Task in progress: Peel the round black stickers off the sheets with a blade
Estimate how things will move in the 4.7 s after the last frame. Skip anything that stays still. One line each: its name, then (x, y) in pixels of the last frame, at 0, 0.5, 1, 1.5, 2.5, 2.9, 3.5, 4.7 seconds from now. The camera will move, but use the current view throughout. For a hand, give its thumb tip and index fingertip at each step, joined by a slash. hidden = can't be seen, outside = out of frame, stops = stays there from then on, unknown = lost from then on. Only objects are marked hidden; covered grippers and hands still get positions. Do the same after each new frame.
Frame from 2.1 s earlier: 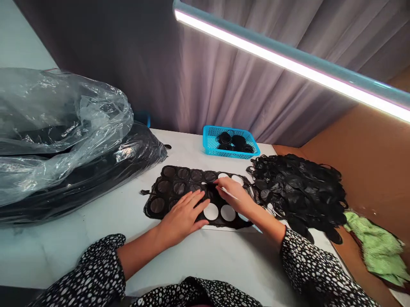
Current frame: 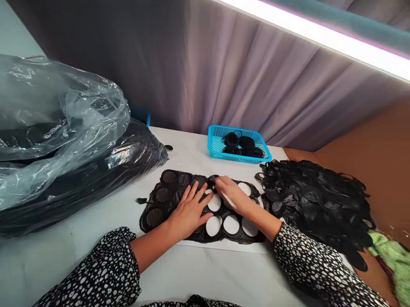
slim silver craft knife: (227, 200) (213, 180) (213, 179) (222, 172) (195, 178) (198, 160) (179, 173) (178, 175)
right hand: (220, 185)/(217, 188) (203, 178)/(203, 182) (199, 188)/(203, 192) (216, 169)/(214, 172) (181, 189)/(185, 192) (195, 153)/(190, 156) (167, 185)/(171, 187) (165, 186)/(169, 189)

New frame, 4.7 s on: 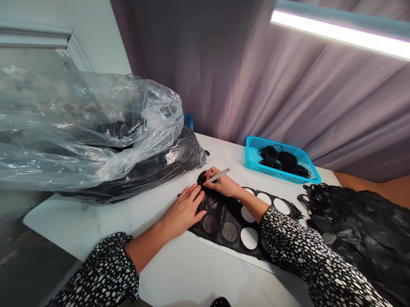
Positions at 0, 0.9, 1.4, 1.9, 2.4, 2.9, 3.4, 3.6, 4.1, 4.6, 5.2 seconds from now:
slim silver craft knife: (218, 176) (216, 179) (341, 176) outside (261, 205) (250, 205) (250, 186) (235, 200) (231, 199) (231, 198) (232, 177)
left hand: (205, 209)/(205, 194) (204, 210)/(205, 194) (204, 208)/(204, 192) (208, 205)/(212, 187) (229, 241)/(238, 219) (228, 243)/(235, 218) (224, 243)/(225, 212) (216, 238)/(215, 212) (216, 239)/(215, 213) (215, 238)/(216, 214) (214, 238)/(210, 208)
right hand: (205, 184)/(209, 187) (204, 184)/(206, 188) (308, 162)/(308, 169) outside (243, 209)/(247, 212) (236, 212)/(239, 215) (242, 181)/(240, 182) (221, 205)/(223, 208) (218, 207)/(222, 208) (218, 207)/(220, 206) (225, 175)/(223, 176)

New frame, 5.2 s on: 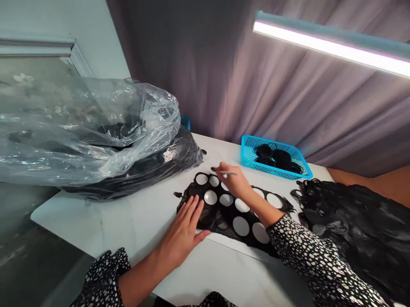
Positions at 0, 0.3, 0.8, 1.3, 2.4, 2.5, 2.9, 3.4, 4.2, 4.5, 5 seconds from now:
slim silver craft knife: (226, 173) (210, 188) (207, 188) (205, 196) (205, 212) (205, 212) (203, 218) (232, 207) (224, 217) (219, 244) (246, 227)
left hand: (209, 230)/(206, 203) (198, 222)/(197, 204) (195, 225)/(195, 207) (194, 225)/(195, 207) (185, 245)/(187, 227) (186, 245)/(187, 227) (186, 245)/(187, 229) (190, 243)/(192, 226) (201, 249)/(204, 229) (201, 248)/(204, 232) (217, 247)/(220, 228)
right hand: (219, 171)/(217, 173) (197, 197)/(200, 198) (196, 197)/(201, 199) (194, 201)/(195, 204) (189, 220)/(193, 225) (188, 221)/(193, 226) (187, 223)/(190, 229) (220, 196)/(218, 199) (208, 223)/(212, 228) (207, 221)/(205, 227) (229, 222)/(228, 226)

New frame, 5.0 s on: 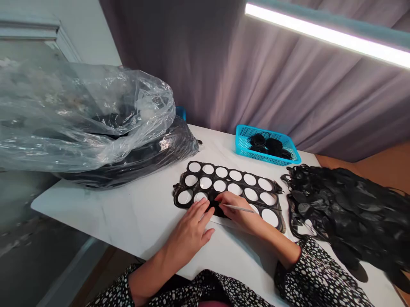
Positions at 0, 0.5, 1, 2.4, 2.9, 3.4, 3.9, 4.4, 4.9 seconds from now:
slim silver craft knife: (238, 208) (237, 205) (237, 205) (301, 239) (311, 232) (301, 236) (289, 254) (295, 203) (290, 210)
left hand: (211, 226)/(214, 210) (209, 229)/(215, 214) (208, 227)/(216, 215) (247, 215)/(251, 217) (257, 235)/(273, 226) (255, 236)/(272, 227) (256, 236)/(273, 227) (264, 232)/(271, 214) (261, 231)/(273, 215)
right hand: (222, 205)/(221, 208) (219, 209)/(226, 216) (219, 208)/(225, 215) (278, 221)/(275, 224) (285, 223)/(290, 231) (279, 224)/(282, 231) (280, 223)/(273, 224) (275, 200)/(278, 207) (271, 204)/(271, 207)

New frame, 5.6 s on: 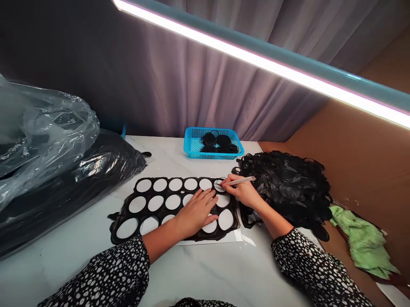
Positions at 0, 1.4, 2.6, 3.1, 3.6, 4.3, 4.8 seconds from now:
slim silver craft knife: (239, 182) (238, 184) (221, 181) (218, 186) (245, 157) (227, 187) (227, 187)
thin black rings: (220, 184) (219, 185) (204, 183) (203, 185) (232, 152) (203, 195) (200, 194)
left hand: (217, 218)/(220, 200) (216, 220)/(219, 201) (205, 214)/(204, 195) (206, 214)/(205, 196) (205, 214)/(205, 196) (198, 194)/(201, 184) (195, 190)/(198, 179)
right hand: (224, 185)/(228, 189) (222, 188)/(225, 193) (208, 186)/(211, 189) (205, 190)/(209, 194) (235, 154)/(234, 157) (210, 192)/(218, 194) (211, 196)/(220, 196)

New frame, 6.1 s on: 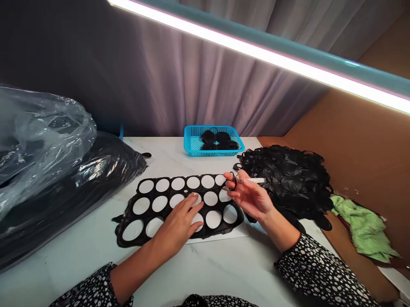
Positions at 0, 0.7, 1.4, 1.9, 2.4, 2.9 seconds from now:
slim silver craft knife: (250, 181) (230, 203) (225, 229) (251, 181) (239, 229) (234, 265)
left hand: (199, 219)/(205, 205) (208, 233)/(211, 212) (209, 235)/(215, 218) (205, 245)/(213, 228) (205, 257)/(215, 236) (205, 257)/(214, 237)
right hand: (240, 181)/(242, 184) (212, 207)/(218, 210) (211, 213)/(209, 215) (231, 183)/(238, 189) (218, 234)/(224, 236) (218, 232)/(217, 237)

